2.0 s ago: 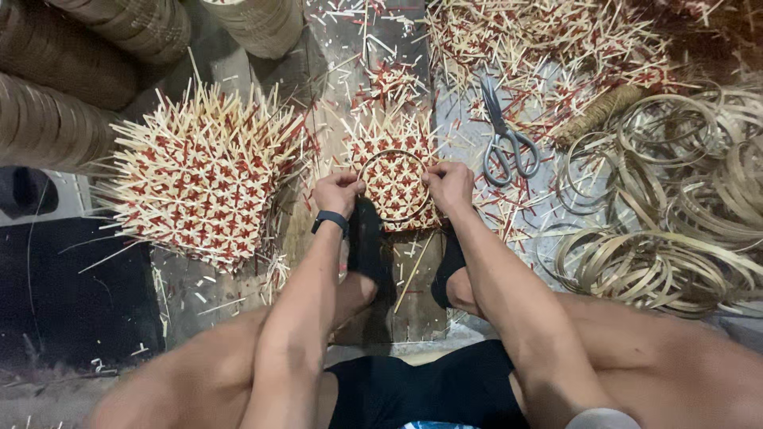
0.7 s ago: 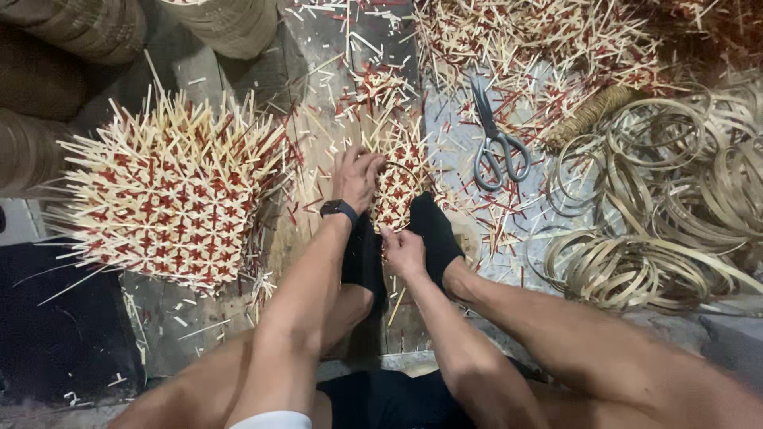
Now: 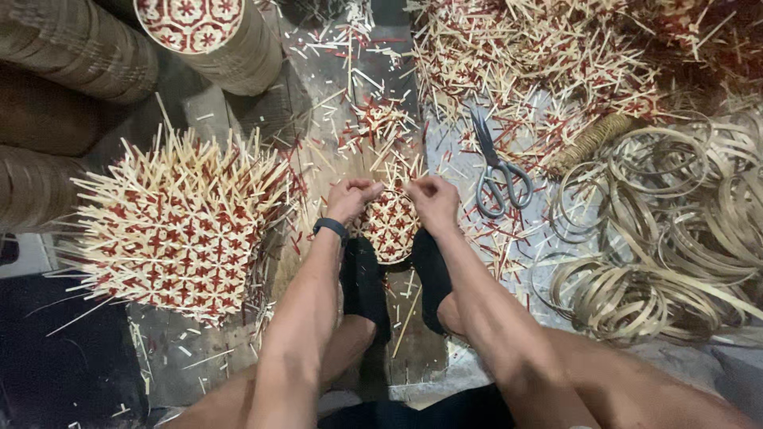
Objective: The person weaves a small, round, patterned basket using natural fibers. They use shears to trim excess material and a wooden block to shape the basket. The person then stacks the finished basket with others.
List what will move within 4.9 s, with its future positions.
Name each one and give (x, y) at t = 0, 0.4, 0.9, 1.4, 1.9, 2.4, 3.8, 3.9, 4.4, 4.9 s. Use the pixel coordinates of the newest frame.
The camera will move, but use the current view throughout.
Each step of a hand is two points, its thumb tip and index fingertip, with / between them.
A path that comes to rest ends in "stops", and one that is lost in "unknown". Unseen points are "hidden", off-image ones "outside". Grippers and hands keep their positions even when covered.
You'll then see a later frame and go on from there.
large metal shears: (495, 166) (495, 166) (495, 166) (485, 158) (484, 188) (464, 226) (432, 195) (432, 194) (437, 195) (435, 201)
red and cream woven basket piece: (390, 220) (381, 228) (391, 199) (386, 207) (383, 199) (384, 203) (392, 211) (390, 212) (387, 215) (383, 216)
bamboo rim hoop: (389, 224) (381, 232) (391, 203) hidden hidden hidden hidden hidden hidden hidden
left hand: (386, 178)/(374, 177) (355, 203)/(355, 206) (374, 193)/(360, 171) (370, 241)/(368, 222) (405, 222)/(377, 190) (403, 222)/(367, 190) (393, 225)/(404, 191) (388, 230)/(401, 198) (392, 234)/(404, 207) (396, 232)/(373, 194)
right hand: (402, 180)/(410, 184) (350, 193)/(376, 195) (503, 124)/(522, 120) (485, 196)/(503, 178) (481, 222)/(484, 208) (455, 244)/(472, 236) (463, 211)/(473, 192) (458, 205)/(472, 191) (468, 200)/(472, 192) (455, 205)/(464, 193)

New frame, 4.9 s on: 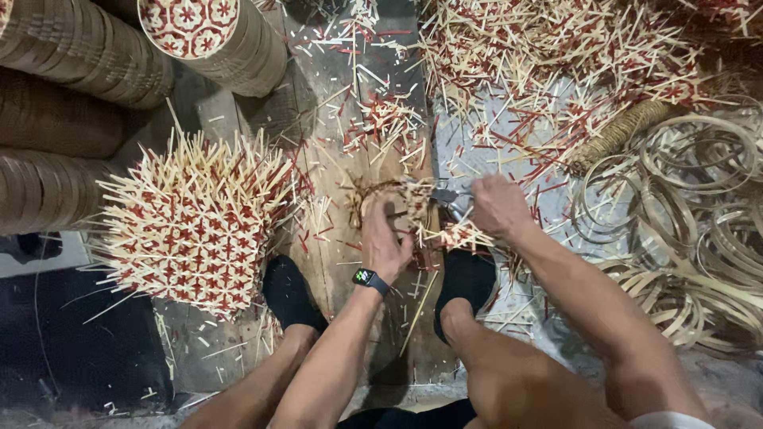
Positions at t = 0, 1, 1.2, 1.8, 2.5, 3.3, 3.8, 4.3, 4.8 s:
large metal shears: (451, 198) (458, 194) (434, 193) (462, 184) (534, 157) stops
round wooden shaping block: (391, 216) (400, 213) (400, 214) (399, 216) (413, 222) (407, 222) (402, 210) (410, 219) (413, 220)
red and cream woven basket piece: (395, 214) (401, 213) (400, 215) (399, 217) (413, 222) (408, 223) (402, 212) stops
left hand: (409, 231)/(384, 192) (418, 226)/(391, 193) (414, 236)/(406, 198) (414, 241)/(407, 204) (410, 188)/(404, 183) (380, 217)/(374, 217) (394, 234)/(397, 234) (381, 211)/(383, 199) (391, 196)/(396, 188)
right hand: (473, 202)/(482, 189) (494, 205)/(496, 189) (482, 207)/(484, 192) (489, 200)/(493, 190) (436, 211)/(440, 206) (435, 219)/(437, 221) (428, 224)/(431, 229) (395, 240)/(424, 196) (404, 244)/(421, 199)

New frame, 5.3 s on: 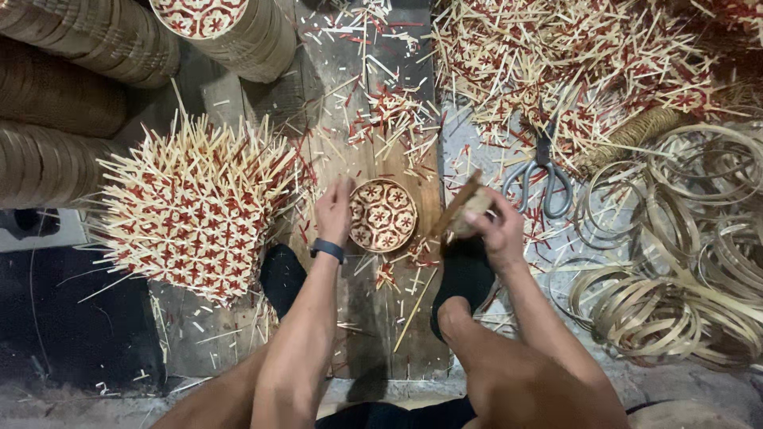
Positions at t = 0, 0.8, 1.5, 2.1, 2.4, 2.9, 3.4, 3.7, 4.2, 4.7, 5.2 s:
round wooden shaping block: (463, 209) (447, 231) (453, 230) (454, 229) (447, 227) (395, 205) (377, 199) stops
red and cream woven basket piece: (381, 216) (281, 38) outside outside outside outside outside outside outside outside outside
left hand: (346, 179)/(347, 177) (267, 99)/(290, 79) (215, 48)/(225, 27) (218, 57)/(225, 30) (228, 54)/(210, 20) (368, 180)/(363, 175) (221, 25)/(233, 7) (220, 23)/(228, 19) (212, 26)/(226, 18) (217, 24)/(227, 10) (279, 220)/(209, 176)
right hand: (471, 214)/(476, 188) (464, 243)/(466, 211) (474, 247)/(474, 217) (476, 246)/(475, 218) (471, 233)/(469, 209) (433, 196)/(432, 193) (432, 232)/(437, 228) (433, 236)/(438, 232) (431, 238)/(436, 234) (430, 237)/(436, 234) (427, 232)/(433, 226)

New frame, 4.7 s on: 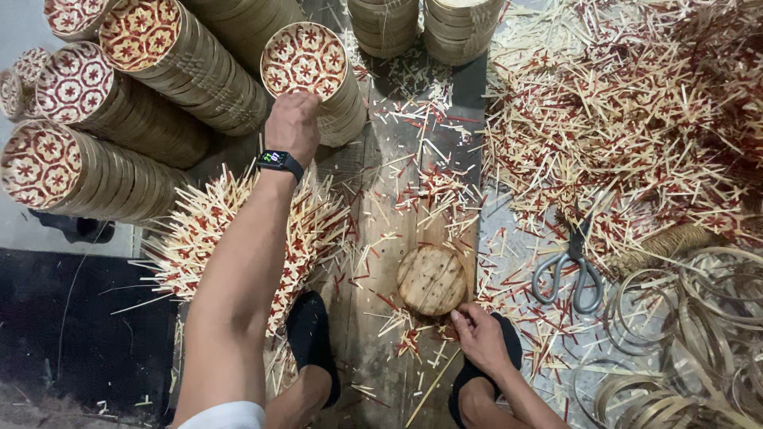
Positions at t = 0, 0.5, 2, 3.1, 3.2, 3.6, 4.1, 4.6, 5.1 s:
red and cream woven basket piece: (304, 62) (305, 83) stops
red and cream woven basket piece: hidden (245, 241) (245, 239) (427, 262) (427, 265) (428, 273) stops
bamboo rim hoop: hidden hidden hidden hidden hidden hidden (647, 315) (689, 317) (567, 404)
left hand: (309, 105)/(319, 96) (314, 273)/(263, 222) (251, 273)/(217, 285) (397, 266)/(386, 245) (396, 268)/(387, 246) (388, 274)/(378, 264) (372, 275)/(336, 251) (490, 323)/(491, 294) (520, 363)/(540, 335)
right hand: (454, 315)/(460, 312) (452, 308)/(457, 304) (454, 279)/(446, 281) (454, 278)/(457, 276) (453, 280)/(456, 278) (448, 286)/(455, 286) (604, 328)/(624, 323) (672, 338)/(656, 332) (572, 397)/(588, 375)

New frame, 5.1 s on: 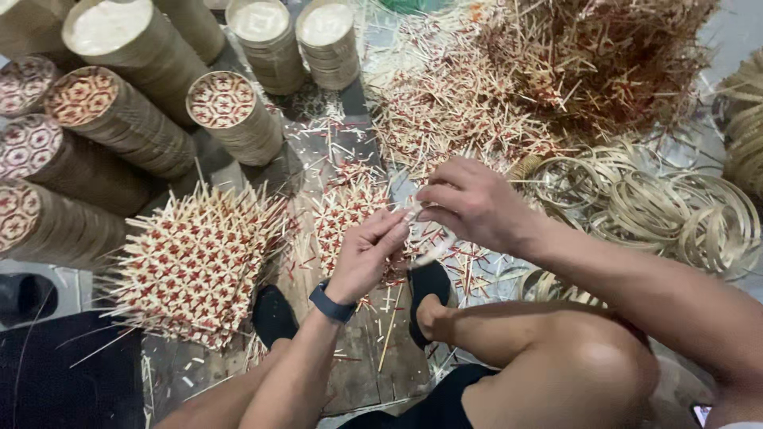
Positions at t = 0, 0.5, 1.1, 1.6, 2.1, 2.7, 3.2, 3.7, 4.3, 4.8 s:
bamboo rim hoop: (432, 236) (372, 293) (358, 237) (357, 237) (359, 243) (355, 246) (356, 245) (357, 247) (365, 248) (363, 251)
left hand: (403, 229)/(413, 213) (322, 184)/(348, 232) (308, 193)/(317, 203) (314, 194)/(315, 210) (330, 237)/(325, 234) (325, 244)/(323, 242) (330, 243)/(323, 237) (335, 246)/(329, 243) (358, 217)/(358, 212) (360, 214)/(356, 221)
right hand: (424, 220)/(422, 198) (356, 226)/(358, 224) (392, 178)/(378, 198) (382, 191)/(383, 212) (382, 226)/(386, 222) (381, 235)/(385, 230) (381, 232)/(385, 230) (383, 235)/(387, 232) (364, 272)/(367, 290) (379, 229)/(388, 230)

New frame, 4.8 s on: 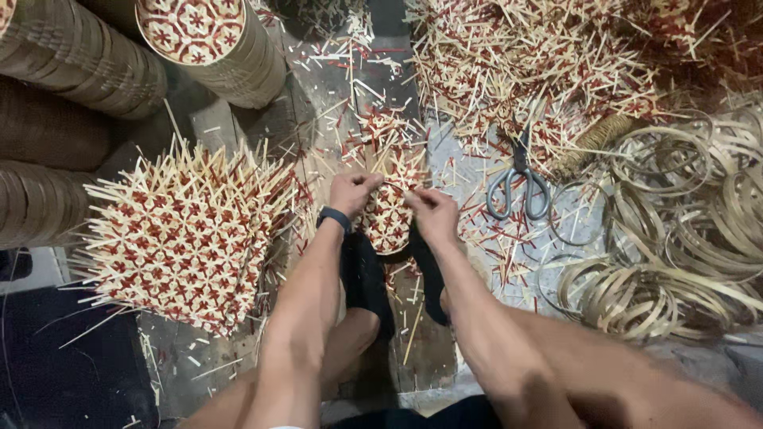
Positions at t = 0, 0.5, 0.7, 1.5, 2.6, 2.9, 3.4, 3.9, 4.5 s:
large metal shears: (520, 173) (520, 173) (520, 173) (520, 173) (511, 224) (464, 212) (447, 200) (434, 201) (434, 203)
round wooden shaping block: hidden hidden hidden hidden (399, 206) (397, 207) (399, 212) (400, 220) (386, 217)
red and cream woven basket piece: (387, 214) (387, 211) (380, 215) (390, 222) (415, 203) (409, 206) (409, 212) (406, 216) (397, 211)
left hand: (385, 172)/(379, 176) (380, 171)/(360, 160) (347, 178)/(334, 175) (388, 199)/(370, 166) (415, 224)/(401, 191) (413, 224)/(385, 192) (410, 230)/(394, 195) (393, 247)/(404, 208) (396, 230)/(387, 199)
right hand: (409, 193)/(418, 193) (400, 160)/(399, 164) (364, 167)/(376, 175) (513, 133)/(538, 128) (493, 241)/(503, 245) (466, 229)/(482, 206) (461, 214)/(479, 195) (456, 213)/(472, 195) (443, 219)/(464, 201)

